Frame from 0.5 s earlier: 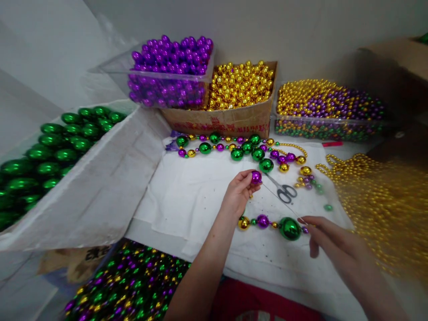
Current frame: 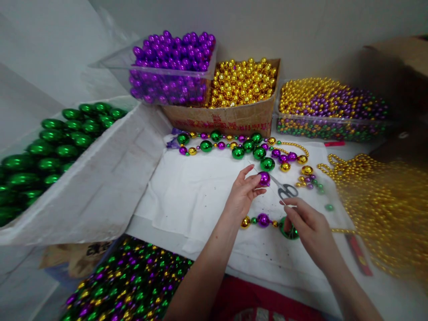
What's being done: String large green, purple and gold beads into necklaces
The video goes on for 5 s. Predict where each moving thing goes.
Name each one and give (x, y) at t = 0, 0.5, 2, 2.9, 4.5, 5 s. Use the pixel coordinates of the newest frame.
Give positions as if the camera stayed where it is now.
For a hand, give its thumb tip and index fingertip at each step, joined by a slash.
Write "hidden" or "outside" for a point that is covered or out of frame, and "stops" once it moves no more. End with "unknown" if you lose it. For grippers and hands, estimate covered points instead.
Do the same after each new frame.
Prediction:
large purple bead: (264, 179) (258, 157) (281, 203) (312, 214) stops
long threading needle: (276, 196) (228, 141) (293, 184) (374, 149) hidden hidden
left hand: (261, 178)/(257, 167) (247, 149)/(252, 152) (282, 169)/(284, 171) (300, 179)/(301, 180) (316, 196)/(321, 194) (317, 196)/(323, 195)
right hand: (286, 207)/(280, 205) (280, 168)/(275, 151) (301, 184)/(296, 188) (377, 195)/(372, 190) unknown

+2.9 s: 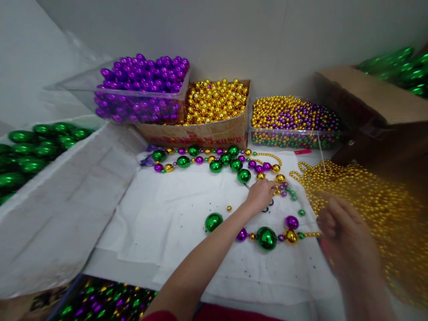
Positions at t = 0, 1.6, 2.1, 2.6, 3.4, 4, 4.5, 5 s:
small green bead: hidden hidden hidden hidden (248, 189) (248, 191) (251, 193) (281, 210)
long threading needle: (322, 160) hidden hidden (319, 162) (280, 221) (275, 218) (274, 220) (276, 201)
left hand: (274, 190)/(276, 190) (290, 205)/(295, 202) (291, 205)/(296, 203) (276, 191)/(278, 190) (244, 192)/(245, 188) (245, 191)/(245, 188) (248, 195)/(245, 187) (275, 198)/(274, 198)

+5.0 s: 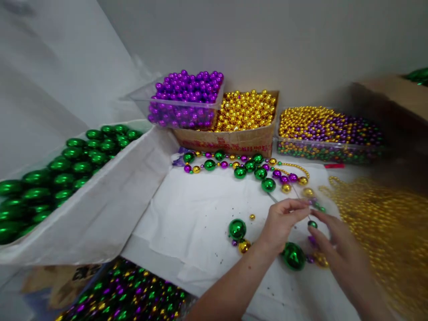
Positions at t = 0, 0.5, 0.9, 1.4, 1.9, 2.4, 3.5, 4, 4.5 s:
small green bead: (312, 226) (309, 249) stops
large gold bead: (286, 188) (289, 186) (292, 188) (272, 195) (270, 199) (269, 196) (275, 255) (262, 237) (255, 216)
long threading needle: (310, 214) (323, 199) (329, 208) (320, 211) (300, 218) (314, 219) (304, 63) hidden hidden
left hand: (311, 211)/(308, 211) (295, 194)/(296, 187) (296, 192)/(295, 187) (271, 192)/(276, 192) (267, 196)/(268, 197) (266, 193)/(267, 195) (274, 242)/(281, 250) (265, 227)/(271, 236) (251, 208)/(257, 210)
right hand: (312, 229)/(310, 214) (341, 223)/(330, 223) (347, 230)/(333, 223) (350, 239)/(333, 233) (335, 259)/(321, 240) (361, 261)/(341, 246) (340, 103)/(306, 92) unknown

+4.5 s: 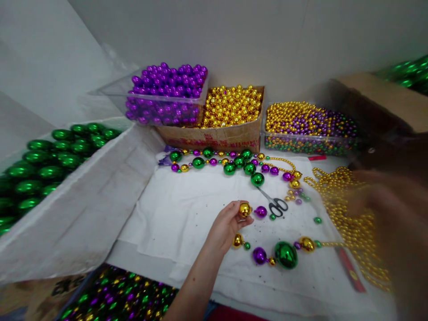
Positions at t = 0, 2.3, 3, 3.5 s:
large gold bead: (245, 210) (247, 201) (258, 209) (259, 208)
left hand: (241, 203)/(247, 204) (244, 197)/(247, 200) (252, 201)/(259, 205) (253, 202)/(258, 205)

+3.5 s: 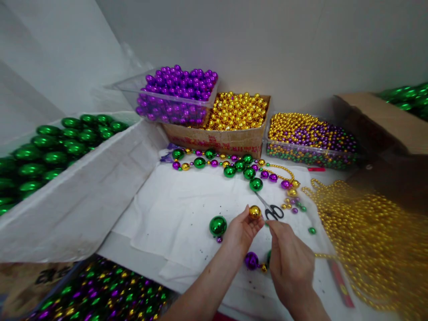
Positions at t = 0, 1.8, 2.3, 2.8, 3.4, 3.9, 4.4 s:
large gold bead: (254, 212) (309, 244) stops
small purple bead: hidden hidden hidden hidden (262, 205) (263, 207) (292, 202)
long threading needle: (263, 221) (339, 177) hidden hidden (292, 224) (291, 222) (306, 212)
left hand: (248, 206)/(254, 209) (295, 214)/(299, 214) (299, 219)/(302, 218) (274, 205)/(274, 201) (260, 206)/(260, 202) (263, 209)/(263, 203) (289, 203)/(285, 198)
right hand: (275, 236)/(265, 224) (364, 227)/(345, 221) unknown

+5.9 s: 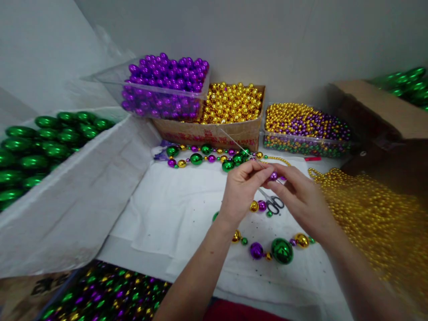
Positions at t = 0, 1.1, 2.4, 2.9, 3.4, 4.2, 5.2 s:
small purple bead: (274, 177) (295, 226) (280, 230) stops
large green bead: (258, 178) (258, 178) (247, 190) (220, 176) (241, 191) (246, 194) (247, 195)
long threading needle: (239, 147) (290, 198) hidden hidden hidden (282, 209) (266, 203)
left hand: (273, 170)/(274, 171) (281, 194)/(279, 193) (239, 184)/(251, 187) (211, 173)/(223, 170) (234, 186)/(247, 187) (242, 190)/(251, 189) (243, 192)/(253, 191)
right hand: (272, 184)/(269, 165) (302, 203)/(300, 205) unknown

